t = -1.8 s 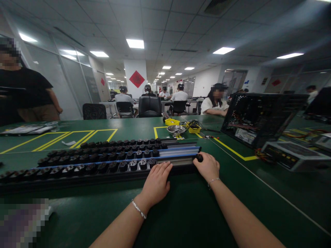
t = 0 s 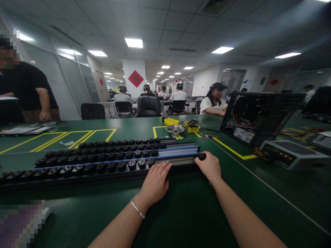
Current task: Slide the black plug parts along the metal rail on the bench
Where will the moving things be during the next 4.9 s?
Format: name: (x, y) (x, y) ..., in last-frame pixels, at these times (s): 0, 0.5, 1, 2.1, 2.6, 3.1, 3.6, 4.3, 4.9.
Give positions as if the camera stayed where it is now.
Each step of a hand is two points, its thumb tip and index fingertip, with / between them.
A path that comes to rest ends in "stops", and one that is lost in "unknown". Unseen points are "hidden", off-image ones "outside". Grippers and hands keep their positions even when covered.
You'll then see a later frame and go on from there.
black round plug part: (202, 156) (203, 156) (203, 156) (206, 156) (207, 155) (208, 155) (208, 155) (209, 155) (212, 156)
right hand: (198, 158)/(202, 154) (199, 158)/(203, 153) (200, 158)/(202, 153) (202, 157)/(204, 153) (203, 157)/(206, 152) (204, 157)/(206, 153) (204, 156)/(206, 153) (204, 156)/(207, 153) (207, 156)/(210, 153)

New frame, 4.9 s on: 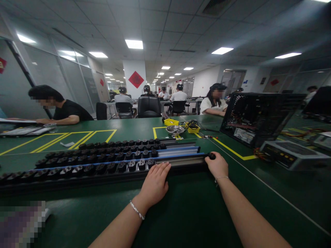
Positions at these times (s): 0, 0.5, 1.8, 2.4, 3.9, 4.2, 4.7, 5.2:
black round plug part: (212, 156) (213, 156) (228, 151) (228, 154) stops
black round plug part: (151, 163) (151, 163) (151, 163) (151, 163) (157, 164) (157, 163) (159, 163) (160, 163)
right hand: (208, 157)/(210, 154) (209, 156)/(210, 154) (228, 150)/(229, 148) (177, 157)/(173, 152) (155, 164)/(154, 158) (155, 164)/(155, 158) (158, 164)/(157, 157) (158, 163)/(158, 158)

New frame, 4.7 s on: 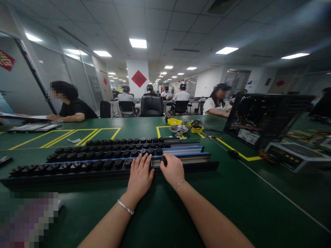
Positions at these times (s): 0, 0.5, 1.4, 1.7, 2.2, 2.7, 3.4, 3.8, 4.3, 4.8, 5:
right hand: (163, 162)/(162, 156) (163, 161)/(163, 156) (165, 160)/(165, 156) (166, 160)/(166, 155) (165, 161)/(166, 155) (166, 160)/(167, 155) stops

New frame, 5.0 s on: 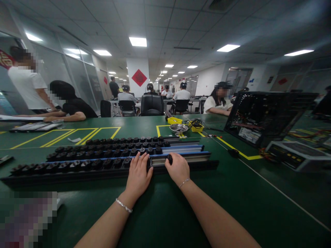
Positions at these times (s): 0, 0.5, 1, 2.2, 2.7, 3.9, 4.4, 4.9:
right hand: (168, 159)/(168, 155) (169, 159)/(169, 155) (170, 159)/(170, 155) (172, 159)/(172, 154) (173, 159)/(173, 155) (174, 159)/(174, 156) stops

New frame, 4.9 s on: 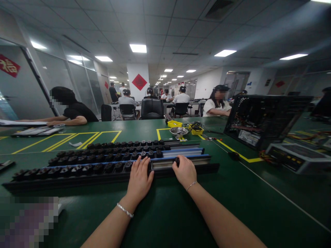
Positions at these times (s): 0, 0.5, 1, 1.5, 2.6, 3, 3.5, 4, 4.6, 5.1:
black round plug part: (177, 162) (178, 162) (179, 162) (179, 161) (181, 162) (182, 162) stops
right hand: (176, 162)/(176, 160) (177, 161)/(177, 159) (178, 162)/(178, 159) (178, 161)/(178, 159) (179, 162)/(179, 158) (180, 162)/(180, 158) (180, 162)/(180, 159) (181, 162)/(181, 158) stops

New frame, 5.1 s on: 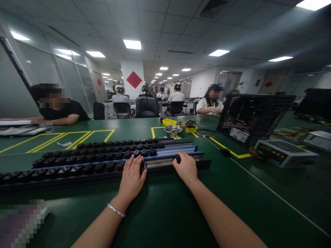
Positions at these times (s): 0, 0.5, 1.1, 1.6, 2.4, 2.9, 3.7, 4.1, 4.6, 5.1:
black round plug part: (178, 158) (179, 158) (180, 157) (180, 158) (182, 158) (182, 157) (184, 157) stops
right hand: (176, 159)/(176, 156) (177, 159)/(177, 155) (178, 158)/(178, 155) (178, 158)/(178, 156) (180, 158)/(180, 153) (181, 158)/(181, 152) (182, 158)/(183, 152) (183, 158)/(183, 152) stops

